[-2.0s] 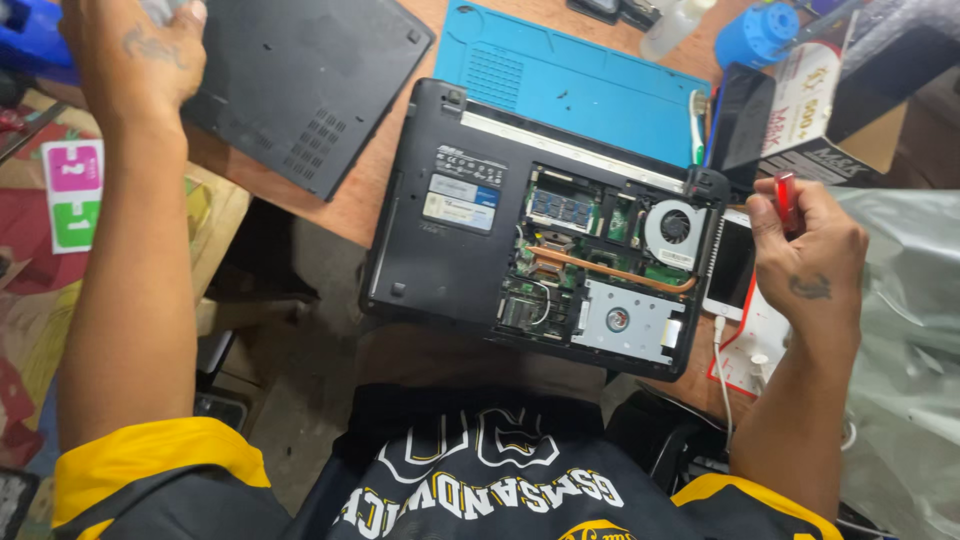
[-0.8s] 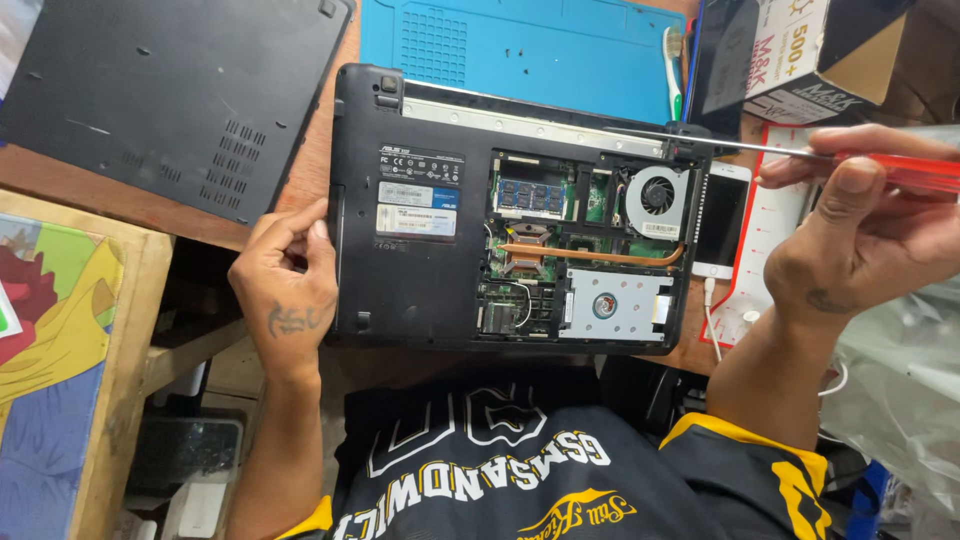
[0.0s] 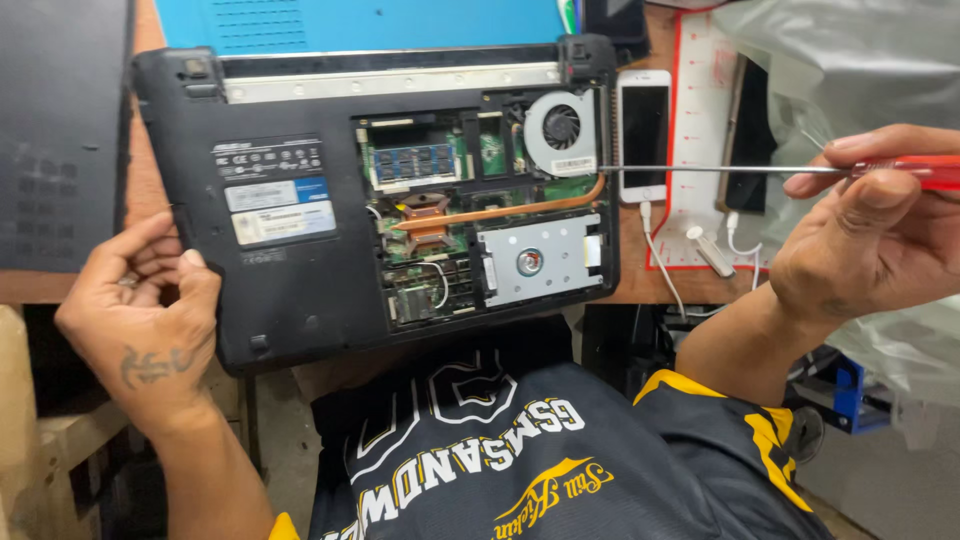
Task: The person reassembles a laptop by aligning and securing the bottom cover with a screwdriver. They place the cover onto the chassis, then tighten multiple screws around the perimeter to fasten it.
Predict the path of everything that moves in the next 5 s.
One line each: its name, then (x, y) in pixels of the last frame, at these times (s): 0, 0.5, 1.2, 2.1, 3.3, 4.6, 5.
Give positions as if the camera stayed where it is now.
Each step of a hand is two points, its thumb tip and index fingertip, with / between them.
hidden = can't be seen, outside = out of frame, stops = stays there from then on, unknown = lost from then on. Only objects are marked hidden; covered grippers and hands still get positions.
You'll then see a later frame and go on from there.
red-handled screwdriver: (840, 171) (770, 211) (687, 170) (630, 252) (701, 225) (572, 26) (691, 184)
black ASUS laptop: (390, 207) (408, 199) (410, 202) (419, 202) (410, 200) stops
left hand: (194, 253)/(164, 218) (217, 259)/(183, 222) (224, 263)/(204, 232) (236, 256)/(217, 235) (214, 251)/(201, 231) (300, 231)/(272, 189) (431, 197)/(421, 145)
right hand: (891, 183)/(866, 155) (805, 230)/(787, 196) (726, 188)/(726, 145) (656, 269)/(768, 207) (714, 229)/(730, 196) (564, 41)/outside (700, 188)/(825, 122)

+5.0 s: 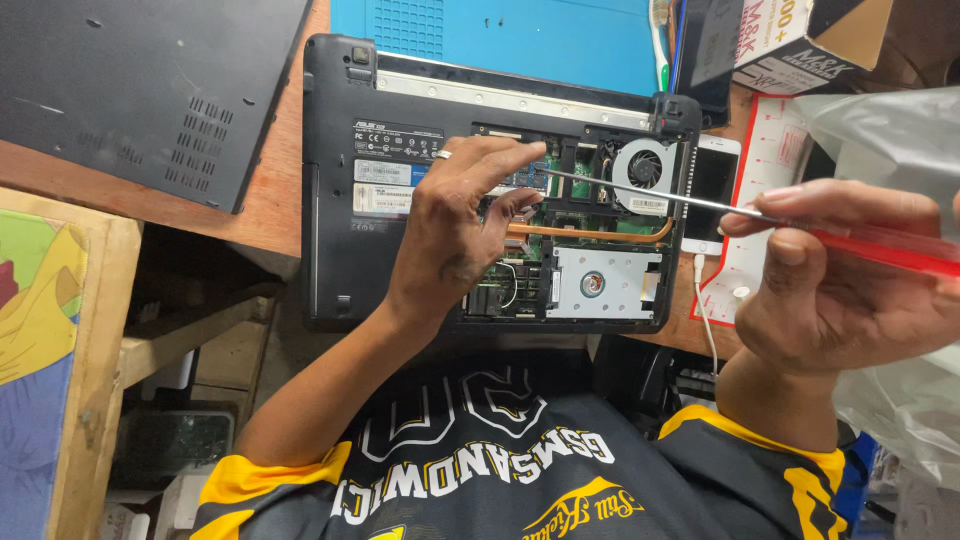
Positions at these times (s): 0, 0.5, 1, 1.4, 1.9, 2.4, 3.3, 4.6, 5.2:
red-handled screwdriver: (780, 222) (795, 278) (722, 308) (707, 304) (681, 306) (687, 318) (649, 296) (698, 303) (742, 335)
left hand: (533, 194)/(543, 145) (540, 221)/(548, 211) (539, 263)/(563, 248) (518, 270)/(558, 253) (516, 255)/(561, 233) (601, 284)/(617, 270) (573, 283)/(602, 277) (536, 251)/(555, 232) (561, 300)/(555, 289)
right hand: (792, 225)/(910, 189) (811, 290)/(800, 263) (698, 303)/(811, 286) (677, 299)/(769, 267) (625, 298)/(709, 258) (667, 311)/(694, 268) (614, 295)/(610, 272) (623, 298)/(658, 282) (662, 331)/(690, 312)

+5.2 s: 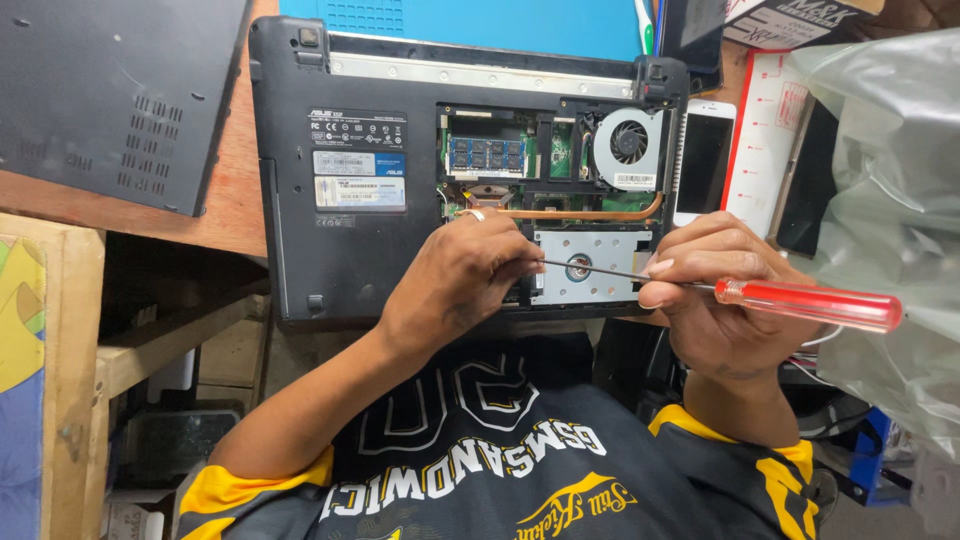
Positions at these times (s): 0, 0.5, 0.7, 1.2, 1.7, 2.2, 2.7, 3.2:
red-handled screwdriver: (720, 289) (762, 337) (809, 351) (894, 261) (915, 124) (908, 215) (867, 182) (801, 166)
left hand: (540, 270)/(533, 259) (580, 298)/(557, 294) (611, 299)/(585, 296) (636, 217)/(647, 208) (690, 142)/(692, 133) (691, 188)/(680, 189) (649, 168)/(637, 163) (576, 149)/(561, 149)
right hand: (635, 291)/(666, 271) (681, 321)/(716, 309) (716, 314)/(736, 312) (800, 206)/(816, 218) (831, 119)/(847, 124) (833, 179)/(849, 182) (781, 161)/(798, 164) (717, 145)/(722, 150)

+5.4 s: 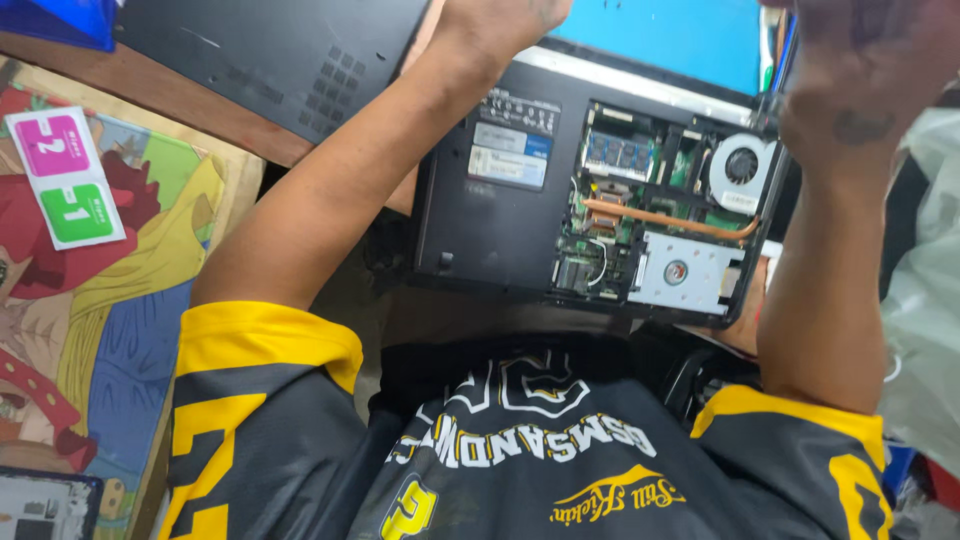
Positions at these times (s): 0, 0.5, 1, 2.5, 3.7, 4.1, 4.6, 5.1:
red-handled screwdriver: (785, 52) (909, 66) (868, 37) outside (886, 263) (777, 131) (848, 144) (900, 192)
black laptop bottom cover: (278, 45) (278, 45) (278, 45) hidden (394, 52) (584, 110) (678, 79) (760, 76)
right hand: (835, 10)/outside (844, 56)/(868, 46) (792, 32)/(816, 19) (953, 134)/(959, 134) (855, 276)/(851, 266) (705, 178)/(677, 177) (787, 168)/(768, 190) (840, 218)/(814, 220)

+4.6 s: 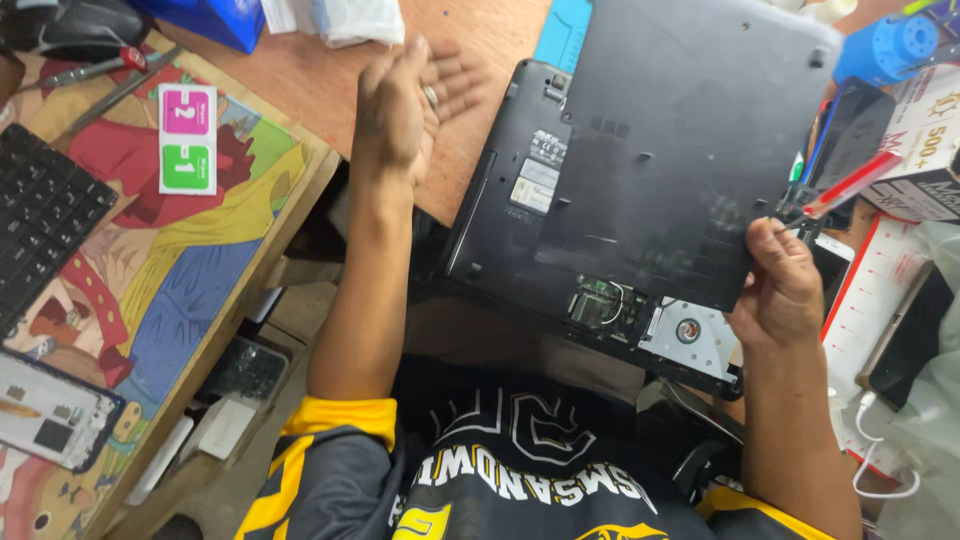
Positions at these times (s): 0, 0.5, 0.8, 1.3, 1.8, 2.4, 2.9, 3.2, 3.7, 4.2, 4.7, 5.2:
red-handled screwdriver: (818, 207) (864, 252) (864, 244) (918, 322) (930, 372) (829, 377) (804, 384) outside (924, 336) (858, 325) (817, 321) (810, 314)
black laptop bottom cover: (682, 150) (749, 158) (736, 169) (806, 209) (848, 224) (755, 253) (749, 261) (814, 220) (742, 277) (704, 275) (672, 281) (667, 272)
left hand: (412, 40)/(454, 47) (244, 35)/(264, 68) (348, 149)/(347, 132) (371, 93)/(356, 103) (467, 210)/(475, 196) (594, 250)/(622, 234) (637, 265)/(634, 225) (687, 152)/(690, 79) (661, 177)/(675, 132) (615, 214)/(623, 191) (625, 254)/(624, 197) (627, 249)/(628, 189)
right hand: (770, 224)/(755, 241) (817, 273)/(795, 273) (811, 278)/(788, 283) (887, 318)/(853, 288) (881, 361)/(849, 355) (779, 378)/(767, 380) (755, 422)/(725, 395) outside/(951, 405) (849, 360)/(851, 372) (798, 348)/(793, 339) (765, 336)/(764, 327) (764, 330)/(769, 322)

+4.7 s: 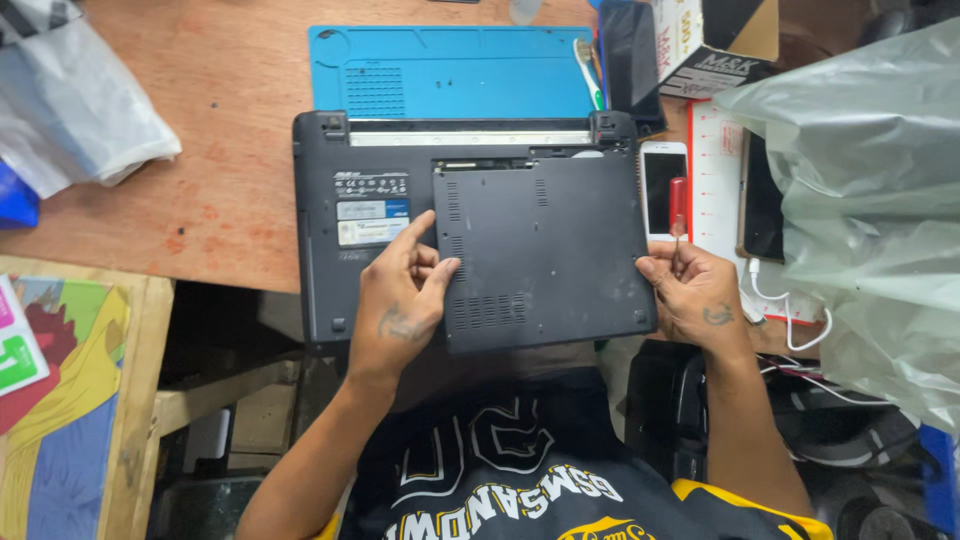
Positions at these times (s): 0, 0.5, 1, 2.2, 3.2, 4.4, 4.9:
red-handled screwdriver: (678, 225) (668, 222) (663, 210) (668, 211) (632, 226) (654, 236) (650, 216)
black laptop bottom cover: (543, 252) (537, 242) (535, 227) (546, 233) (530, 236) stops
left hand: (453, 262)/(432, 212) (455, 256)/(431, 203) (452, 240)/(430, 190) (437, 245)/(429, 217) (452, 251)/(427, 208) (472, 298)/(451, 246) (490, 341)/(454, 269)
right hand: (643, 261)/(642, 251) (638, 256)/(642, 245) (635, 254)/(645, 239) (633, 257)/(651, 238) (618, 266)/(634, 236) (623, 279)/(647, 237) (635, 252)/(636, 240)

